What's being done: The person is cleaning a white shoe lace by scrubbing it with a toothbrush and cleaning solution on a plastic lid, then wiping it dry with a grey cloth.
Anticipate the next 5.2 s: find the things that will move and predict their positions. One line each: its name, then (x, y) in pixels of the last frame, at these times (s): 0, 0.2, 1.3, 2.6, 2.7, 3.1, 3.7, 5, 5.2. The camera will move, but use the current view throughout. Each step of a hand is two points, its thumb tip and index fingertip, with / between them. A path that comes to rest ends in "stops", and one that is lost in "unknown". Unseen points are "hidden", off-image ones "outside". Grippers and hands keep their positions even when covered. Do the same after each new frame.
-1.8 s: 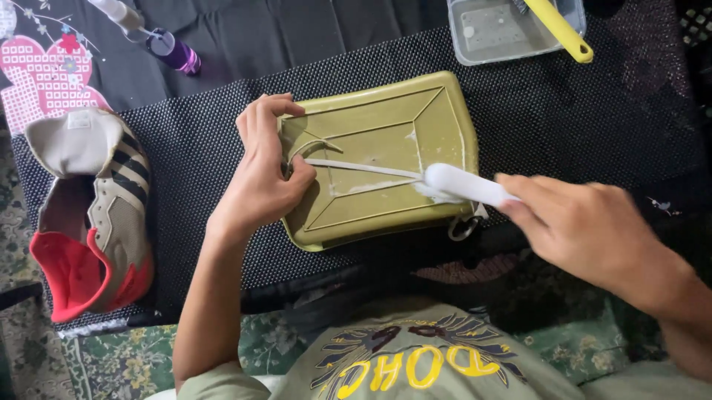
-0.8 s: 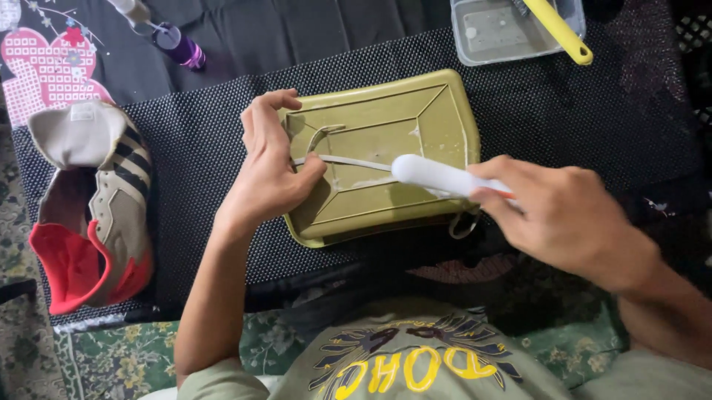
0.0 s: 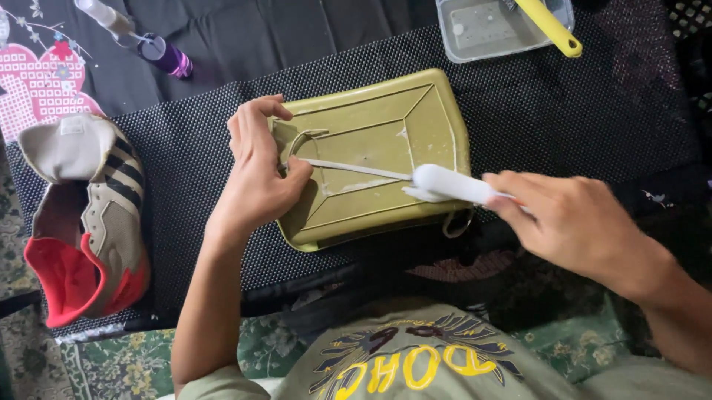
white scrubbing brush: (469, 190) (509, 203) (493, 193) (489, 200) (508, 205) (471, 192) (476, 197) (465, 193) (507, 207)
left hand: (292, 165)/(288, 123) (290, 165)/(288, 122) (281, 166)/(291, 125) (291, 160)/(285, 120) (293, 161)/(286, 120) (285, 157)/(284, 120) (282, 157)/(288, 119) (303, 151)/(279, 111) (301, 147)/(278, 111)
right hand: (497, 204)/(490, 185) (535, 220)/(530, 201) (520, 210)/(513, 189) (519, 215)/(511, 189) (537, 221)/(533, 197) (499, 203)/(492, 181) (503, 210)/(498, 186) (496, 207)/(494, 189) (538, 222)/(536, 201)

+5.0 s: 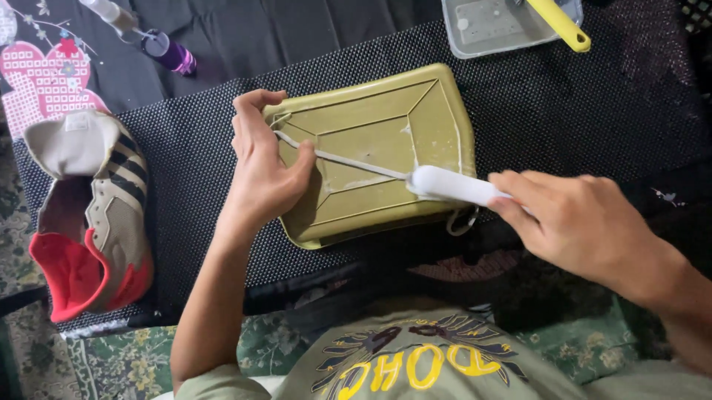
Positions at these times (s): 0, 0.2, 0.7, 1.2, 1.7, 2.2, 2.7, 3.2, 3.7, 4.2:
white scrubbing brush: (469, 190) (512, 204) (489, 201) (468, 187) (498, 189) (509, 202) (503, 198) (473, 189) (450, 185) (451, 173)
white shoelace: (369, 168) (371, 167) (372, 166) (368, 166) (370, 165) (372, 163) (371, 162) (365, 159) (362, 157) (357, 154)
left hand: (305, 146)/(281, 106) (303, 142)/(280, 106) (310, 143)/(283, 103) (313, 142)/(280, 101) (303, 131)/(281, 105) (308, 137)/(284, 103) (309, 137)/(284, 105) (300, 134)/(284, 104) (322, 140)/(285, 103) (303, 134)/(286, 103)
right hand: (501, 204)/(498, 185) (543, 220)/(541, 198) (518, 215)/(514, 198) (493, 203)/(495, 183) (528, 206)/(525, 189) (544, 218)/(535, 188) (541, 223)/(522, 192) (508, 212)/(490, 178) (483, 203)/(466, 177) (485, 193)/(463, 165)

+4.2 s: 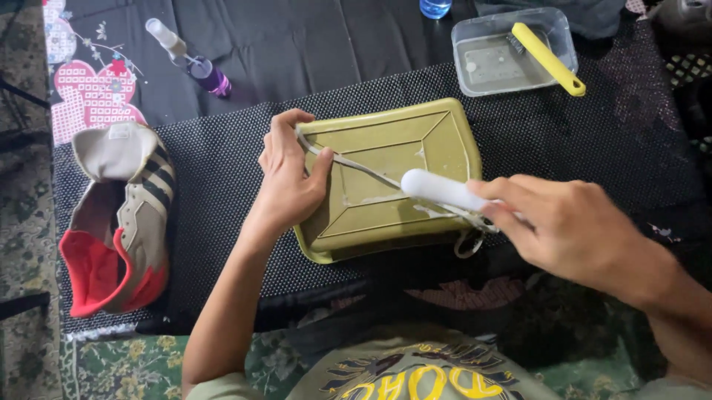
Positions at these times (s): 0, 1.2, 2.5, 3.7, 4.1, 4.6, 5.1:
white scrubbing brush: (458, 194) (459, 192) (464, 210) (458, 206) (494, 203) (511, 223) (498, 222)
white shoelace: (373, 173) (378, 178) (378, 176) (377, 176) (385, 180) stops
left hand: (326, 153)/(313, 125) (342, 156)/(313, 124) (314, 145)/(310, 126) (323, 155)/(311, 125) (321, 140)/(304, 128) (332, 154)/(310, 126) (321, 154)/(310, 128)
right hand: (490, 215)/(470, 188) (489, 206)/(470, 187) (499, 229)/(479, 201) (494, 223)/(472, 195) (528, 217)/(508, 190) (546, 241)/(527, 210) (534, 243)/(514, 209)

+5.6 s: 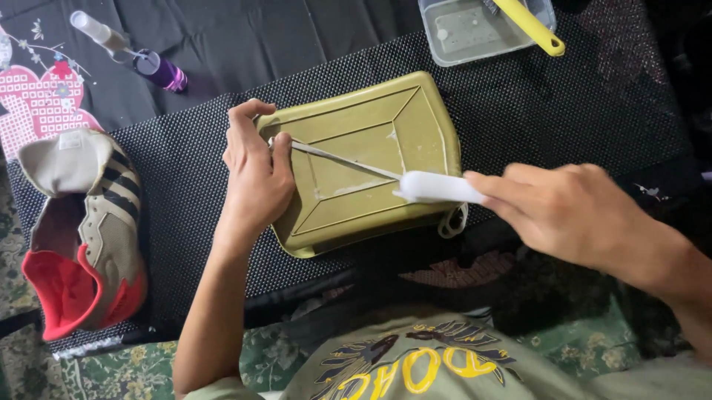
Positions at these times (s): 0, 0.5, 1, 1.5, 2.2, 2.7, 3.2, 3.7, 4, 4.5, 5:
white scrubbing brush: (456, 189) (444, 180) (491, 170) (507, 185) (477, 160) (500, 172) (491, 184) (476, 184) (435, 168) (464, 160) (487, 172)
white shoelace: (353, 163) (353, 161) (367, 161) (365, 160) (366, 160) (364, 162) (361, 160) (357, 160) (347, 156) (357, 159) (358, 159)
left hand: (281, 140)/(271, 114) (303, 138)/(267, 111) (286, 137)/(269, 113) (283, 139)/(273, 115) (280, 138)/(272, 114) (282, 139)/(276, 116) (281, 138)/(275, 115) (282, 139)/(276, 116) (281, 137)/(275, 116) (271, 127)/(265, 115) (280, 139)/(272, 113)
right hand: (494, 204)/(471, 175) (477, 193)/(456, 165) (531, 184)/(511, 157) (543, 199)/(520, 168) (512, 171)/(490, 144) (534, 188)/(513, 157) (527, 198)/(504, 169) (512, 197)/(488, 166) (466, 177)/(446, 160) (499, 172)/(479, 147) (522, 186)/(499, 155)

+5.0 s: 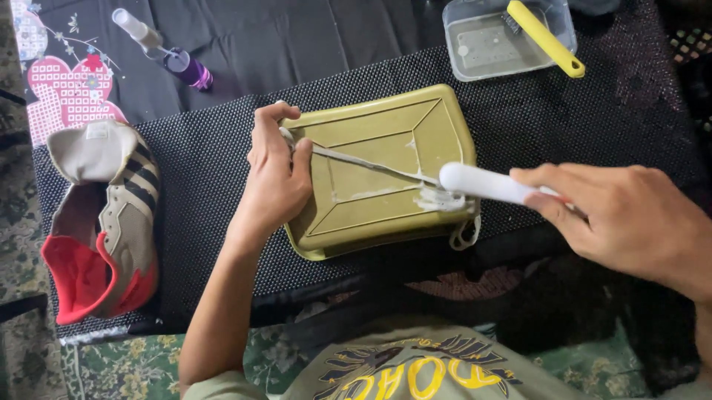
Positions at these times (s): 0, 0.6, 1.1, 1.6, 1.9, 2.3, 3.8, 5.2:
white scrubbing brush: (503, 188) (492, 175) (506, 190) (500, 197) (461, 171) (505, 197) (455, 175) (472, 190)
right hand: (538, 204)/(515, 172) (526, 189)/(505, 162) (540, 205)/(518, 176) (529, 210)/(511, 184) (492, 186)/(478, 165) (537, 212)/(522, 186) (483, 185)/(472, 167) (498, 205)/(483, 182)

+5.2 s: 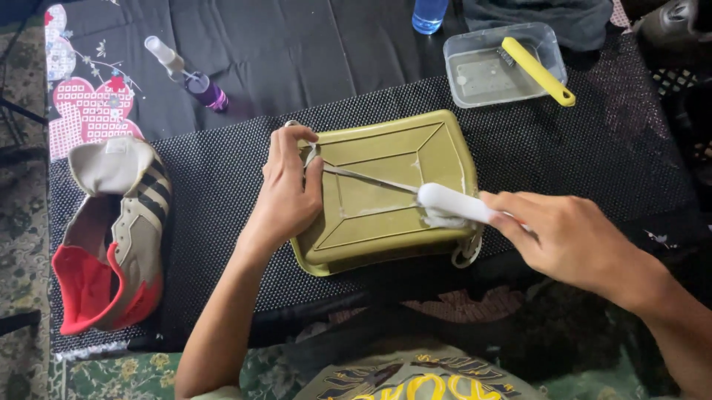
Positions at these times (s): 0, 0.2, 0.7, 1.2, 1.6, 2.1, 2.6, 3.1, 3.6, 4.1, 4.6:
white scrubbing brush: (472, 208) (497, 209) (484, 212) (454, 205) (483, 192) (498, 222) (486, 224) (463, 205) (469, 200) (508, 200) (507, 216)
left hand: (315, 159)/(315, 142) (309, 154)/(309, 140) (309, 162)/(309, 141) (328, 159)/(315, 140) (310, 146)/(306, 138) (330, 161)/(311, 138) (308, 156)/(307, 139) (326, 161)/(305, 140) (311, 159)/(306, 138) (304, 152)/(301, 139) (319, 161)/(305, 139)
right hand: (497, 223)/(482, 201) (526, 227)/(510, 200) (512, 225)/(495, 200) (482, 217)/(468, 198) (513, 206)/(498, 185) (529, 239)/(514, 209) (519, 236)/(502, 209) (491, 217)/(478, 198) (496, 213)/(487, 192) (539, 215)/(525, 189) (538, 228)/(521, 202)

